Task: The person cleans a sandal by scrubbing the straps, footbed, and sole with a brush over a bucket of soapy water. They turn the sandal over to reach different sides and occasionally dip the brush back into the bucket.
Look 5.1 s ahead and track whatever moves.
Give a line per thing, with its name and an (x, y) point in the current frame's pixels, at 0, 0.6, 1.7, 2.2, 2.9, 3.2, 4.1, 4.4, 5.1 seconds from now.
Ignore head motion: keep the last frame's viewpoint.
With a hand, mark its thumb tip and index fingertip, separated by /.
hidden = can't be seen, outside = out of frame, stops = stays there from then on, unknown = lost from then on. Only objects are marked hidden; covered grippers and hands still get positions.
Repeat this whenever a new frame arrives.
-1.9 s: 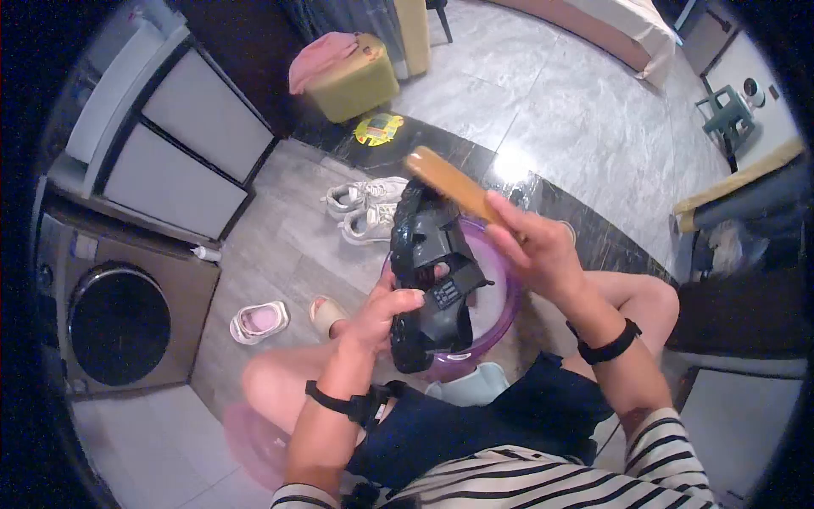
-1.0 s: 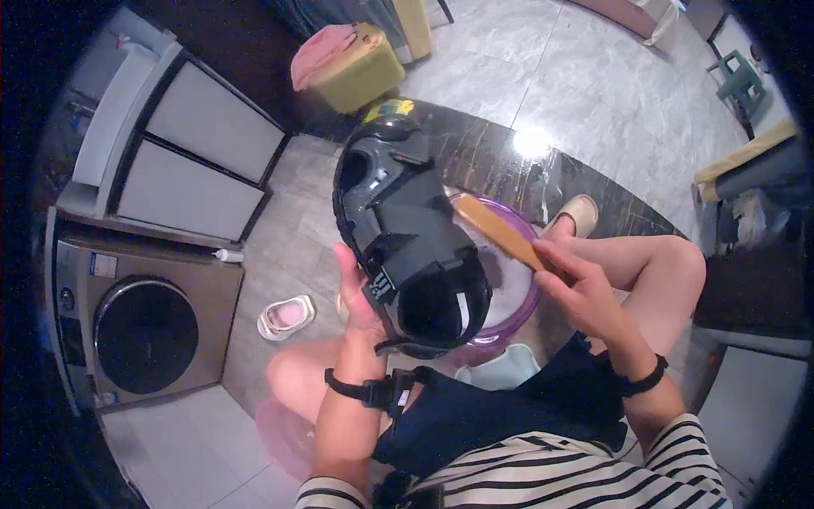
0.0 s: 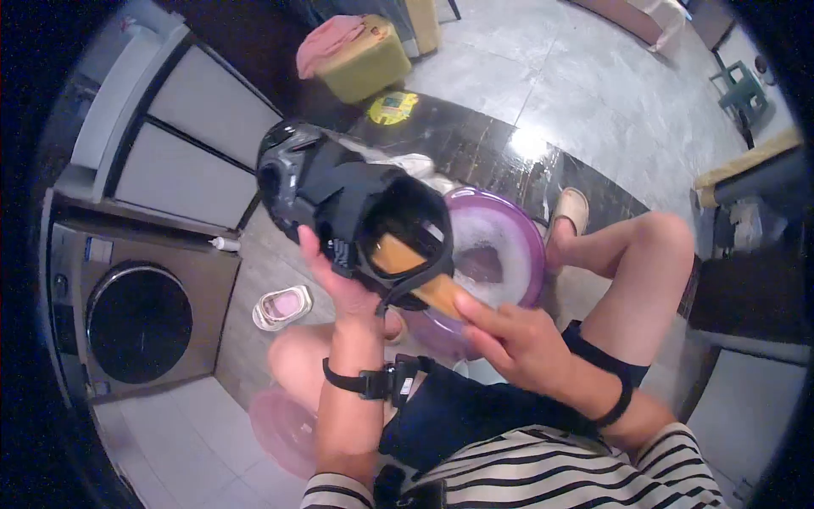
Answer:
black sandal: (354, 210) (345, 209) (373, 214) (348, 221) (360, 227) (371, 234) (453, 194) (449, 213) (409, 216)
wooden scrub brush: (430, 284) (424, 288) (456, 248) (489, 237) (513, 218) (507, 237) (548, 185) (531, 201) (471, 228)
left hand: (300, 225)/(356, 180) (294, 230)/(350, 178) (319, 222)/(366, 181) (295, 227)/(329, 182) (299, 232)/(348, 186) (300, 232)/(342, 190) (373, 220)/(375, 210) (424, 225)/(452, 221) (397, 227)/(395, 209)
right hand: (468, 324)/(457, 295) (469, 338)/(452, 308) (466, 282)/(463, 259) (519, 283)/(514, 253) (556, 272)/(548, 230) (533, 279)/(527, 241) (512, 245)/(540, 199) (505, 259)/(545, 207) (460, 294)/(489, 233)

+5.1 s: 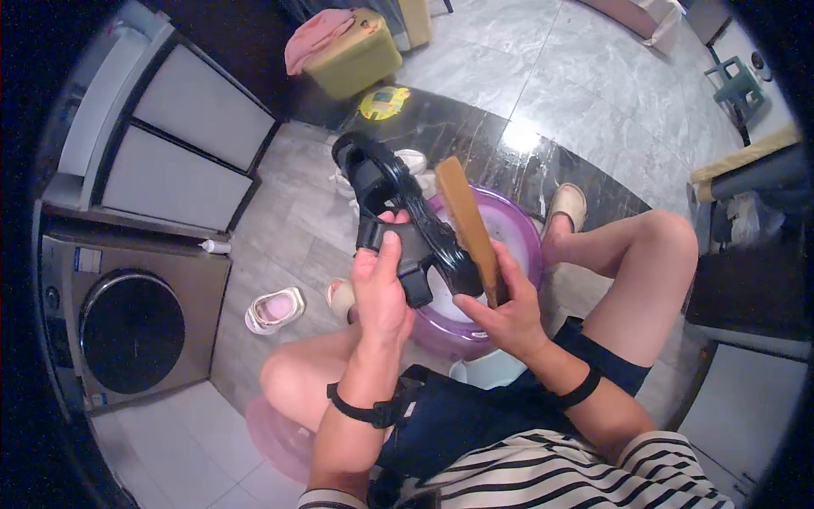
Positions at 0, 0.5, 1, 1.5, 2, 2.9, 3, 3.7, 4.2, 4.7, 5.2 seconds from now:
black sandal: (404, 219) (379, 205) (368, 212) (391, 207) (416, 232) (410, 219) (411, 218) (404, 213) (410, 223) (431, 205) (452, 227)
wooden scrub brush: (471, 230) (438, 239) (423, 263) (479, 181) (453, 178) (487, 273) (487, 268) (459, 192) (469, 165) (514, 148) (516, 130)
left hand: (392, 232)/(388, 212) (383, 226)/(384, 205) (361, 222)/(364, 206) (374, 218)/(375, 201) (382, 219)/(391, 209) (403, 245)/(411, 249) (406, 243)/(416, 239) (423, 231)/(424, 223) (438, 251)/(431, 249) (438, 243)/(439, 235) (418, 238)/(444, 212)
right hand: (460, 300)/(489, 236) (468, 299)/(467, 251) (459, 316)/(445, 276) (504, 244)/(500, 205) (490, 230)/(483, 195) (493, 290)/(500, 277) (490, 288)/(497, 277) (493, 243)/(493, 203) (504, 205)/(506, 173) (524, 199)/(536, 163) (497, 202)/(517, 151)

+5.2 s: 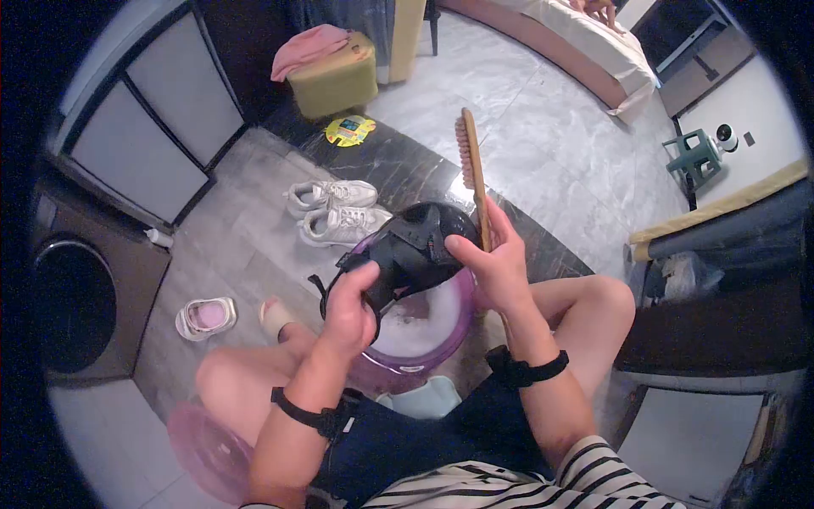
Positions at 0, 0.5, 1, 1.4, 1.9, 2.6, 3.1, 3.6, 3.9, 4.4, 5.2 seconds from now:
black sandal: (403, 257) (384, 259) (342, 274) (338, 271) (344, 274) (338, 266) (341, 240) (332, 241) (345, 239) (378, 232) (353, 236)
wooden scrub brush: (476, 178) (453, 201) (396, 236) (396, 237) (411, 223) (400, 238) (408, 235) (459, 230) (376, 259) (386, 207) (377, 264)
left hand: (372, 262)/(397, 242) (378, 246)/(390, 242) (352, 230)/(371, 240) (357, 227)/(373, 236) (380, 231)/(387, 243) (352, 222)/(365, 227) (328, 213)/(343, 209) (304, 213)/(333, 203) (317, 222)/(350, 208) (346, 229)/(370, 217) (324, 226)/(359, 217)
right hand: (448, 240)/(472, 198) (437, 254)/(459, 218) (407, 284)/(401, 248) (405, 290)/(404, 253) (415, 282)/(416, 245) (406, 290)/(407, 254) (417, 294)/(426, 253) (459, 277)/(472, 246) (389, 302)/(391, 267) (394, 254)/(401, 221) (398, 307)/(397, 273)

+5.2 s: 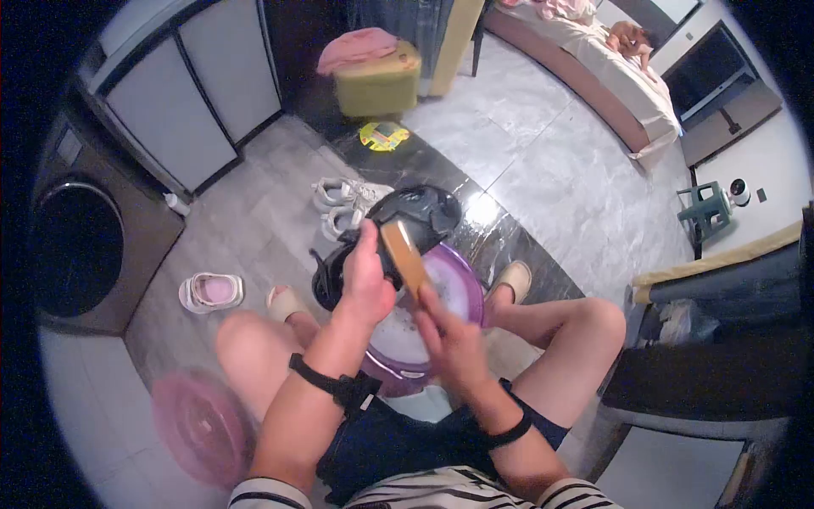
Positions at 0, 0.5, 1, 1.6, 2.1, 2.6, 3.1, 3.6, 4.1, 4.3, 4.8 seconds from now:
black sandal: (389, 237) (411, 247) (412, 246) (412, 242) (423, 255) (424, 259) (419, 250) (392, 225) (404, 228) (387, 223) (383, 221)
wooden scrub brush: (410, 266) (416, 243) (429, 238) (420, 254) (520, 213) (502, 228) (515, 230) (413, 284) (391, 252) (399, 265) (460, 278)
left hand: (363, 222)/(396, 220) (374, 224)/(405, 222) (383, 225)/(415, 224) (376, 220)/(412, 220) (433, 271)/(443, 256) (412, 239)/(433, 249) (386, 222)/(421, 228) (346, 209)/(389, 208) (330, 205)/(387, 200) (332, 206)/(388, 202) (336, 197)/(386, 191)
right hand: (423, 309)/(427, 277) (419, 292)/(422, 266) (432, 284)/(440, 254) (428, 300)/(434, 269) (501, 253)/(533, 221) (482, 282)/(510, 236) (490, 283)/(526, 248) (425, 344)/(430, 308) (403, 318)/(407, 278) (413, 328)/(417, 288) (453, 327)/(470, 293)

